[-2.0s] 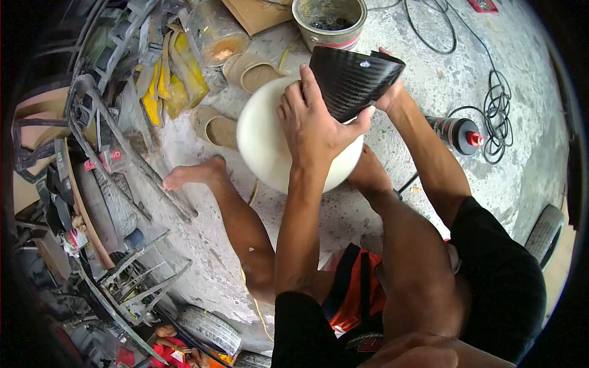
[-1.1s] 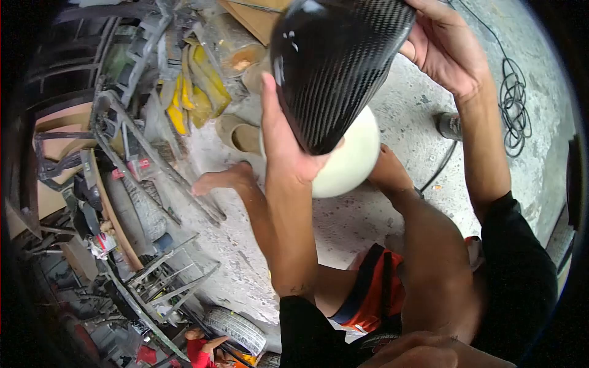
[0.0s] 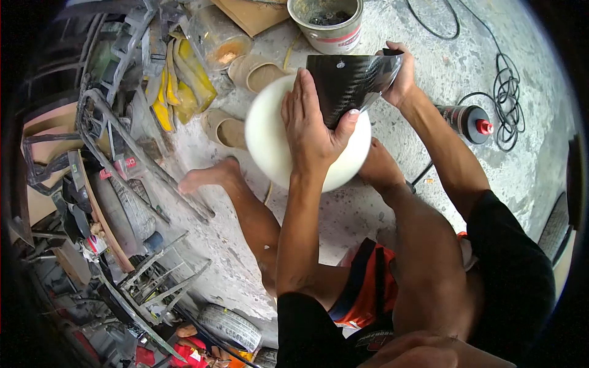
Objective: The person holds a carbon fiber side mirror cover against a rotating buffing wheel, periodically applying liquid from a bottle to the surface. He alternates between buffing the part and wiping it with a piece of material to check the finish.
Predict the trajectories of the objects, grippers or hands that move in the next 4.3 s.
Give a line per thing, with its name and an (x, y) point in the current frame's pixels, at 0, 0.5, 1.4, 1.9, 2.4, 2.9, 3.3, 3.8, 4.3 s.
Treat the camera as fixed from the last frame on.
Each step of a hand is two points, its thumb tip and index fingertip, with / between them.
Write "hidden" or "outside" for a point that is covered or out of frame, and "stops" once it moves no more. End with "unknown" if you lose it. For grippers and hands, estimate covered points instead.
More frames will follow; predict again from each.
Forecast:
black carbon fiber mirror cover: (350, 85) (350, 85) (395, 63) outside outside outside outside outside outside
left hand: (355, 112)/(305, 72) (352, 111)/(304, 72) (375, 103)/(330, 51) outside outside/(249, 365) outside outside outside outside
right hand: (389, 42)/(364, 54) (388, 41)/(377, 55) (451, 35)/(418, 33) unknown

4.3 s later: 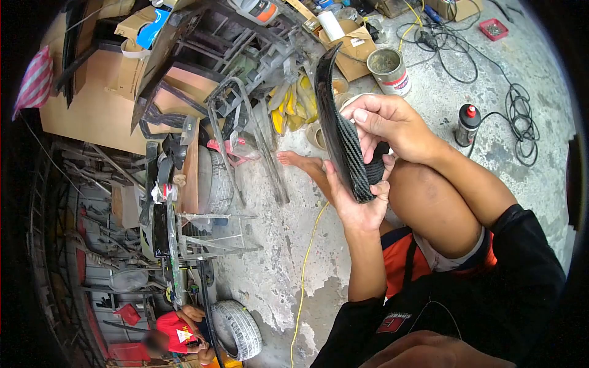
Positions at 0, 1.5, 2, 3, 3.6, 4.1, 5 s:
black carbon fiber mirror cover: (342, 129) (367, 112) (372, 107) (369, 114) (366, 117) (367, 119) (350, 114)
left hand: (329, 163)/(348, 139) (345, 132)/(379, 113) (346, 126)/(382, 115) (344, 131)/(365, 122) (341, 135)/(362, 124) (342, 135)/(361, 124) (337, 141)/(353, 118)
right hand: (357, 112)/(343, 122) (380, 87)/(374, 82) (389, 83)/(385, 78) (388, 89)/(380, 85) (389, 89)/(380, 86) (390, 93)/(382, 84) (378, 130)/(361, 95)

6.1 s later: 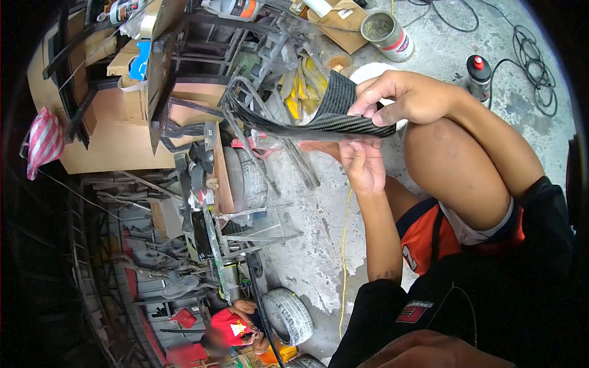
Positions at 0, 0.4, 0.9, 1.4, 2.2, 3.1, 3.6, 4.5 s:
black carbon fiber mirror cover: (313, 118) (323, 112) (333, 96) (344, 83) (384, 67) (394, 69) (416, 31) (419, 28)
left hand: (355, 142)/(352, 128) (377, 132)/(355, 119) (377, 136)/(355, 125) (288, 98)/(277, 93) (374, 80)/(371, 93) (386, 85)/(381, 95) (329, 102)/(324, 95) (338, 106)/(338, 99)
right hand: (380, 125)/(353, 119) (357, 94)/(369, 105) (362, 61)/(356, 80) (369, 79)/(376, 83) (407, 57)/(406, 55) (420, 59)/(417, 55) (431, 67)/(416, 87) (426, 73)/(414, 85)

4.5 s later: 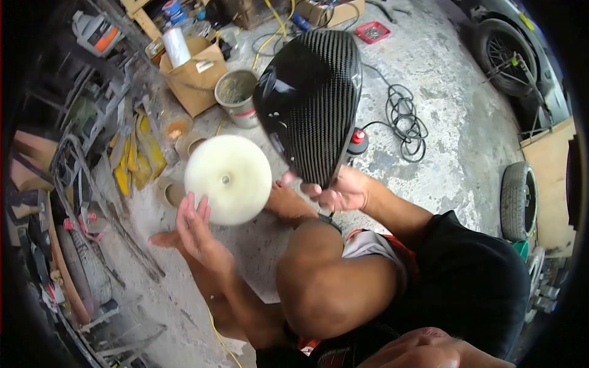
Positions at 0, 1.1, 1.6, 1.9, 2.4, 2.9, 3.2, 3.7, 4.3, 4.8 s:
black carbon fiber mirror cover: (310, 103) (264, 144) (264, 152) (264, 151) (263, 152) (333, 132) (330, 157) (315, 136) (269, 149) (275, 142)
left hand: (186, 213)/(183, 197) (256, 182)/(264, 187) (274, 180)/(282, 174) (276, 177)/(280, 172) (272, 181)/(281, 175) (226, 215)/(254, 196) (236, 213)/(260, 198) (240, 210)/(262, 199) (263, 192)/(244, 178) (266, 169)/(257, 165)
right hand: (308, 163)/(288, 177) (291, 168)/(290, 120) (268, 169)/(288, 154) (269, 172)/(287, 156) (270, 166)/(290, 154) (344, 137)/(321, 140) (333, 144)/(315, 146) (334, 136)/(312, 145) (284, 176)/(292, 160) (281, 170)/(296, 159)

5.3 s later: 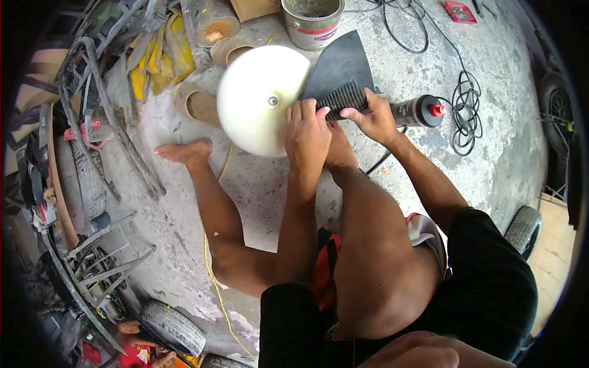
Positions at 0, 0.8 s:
black carbon fiber mirror cover: (341, 77) (390, 122)
left hand: (325, 108)/(314, 102) (219, 187)/(215, 173)
right hand: (341, 113)/(358, 104) (436, 116)/(409, 125)

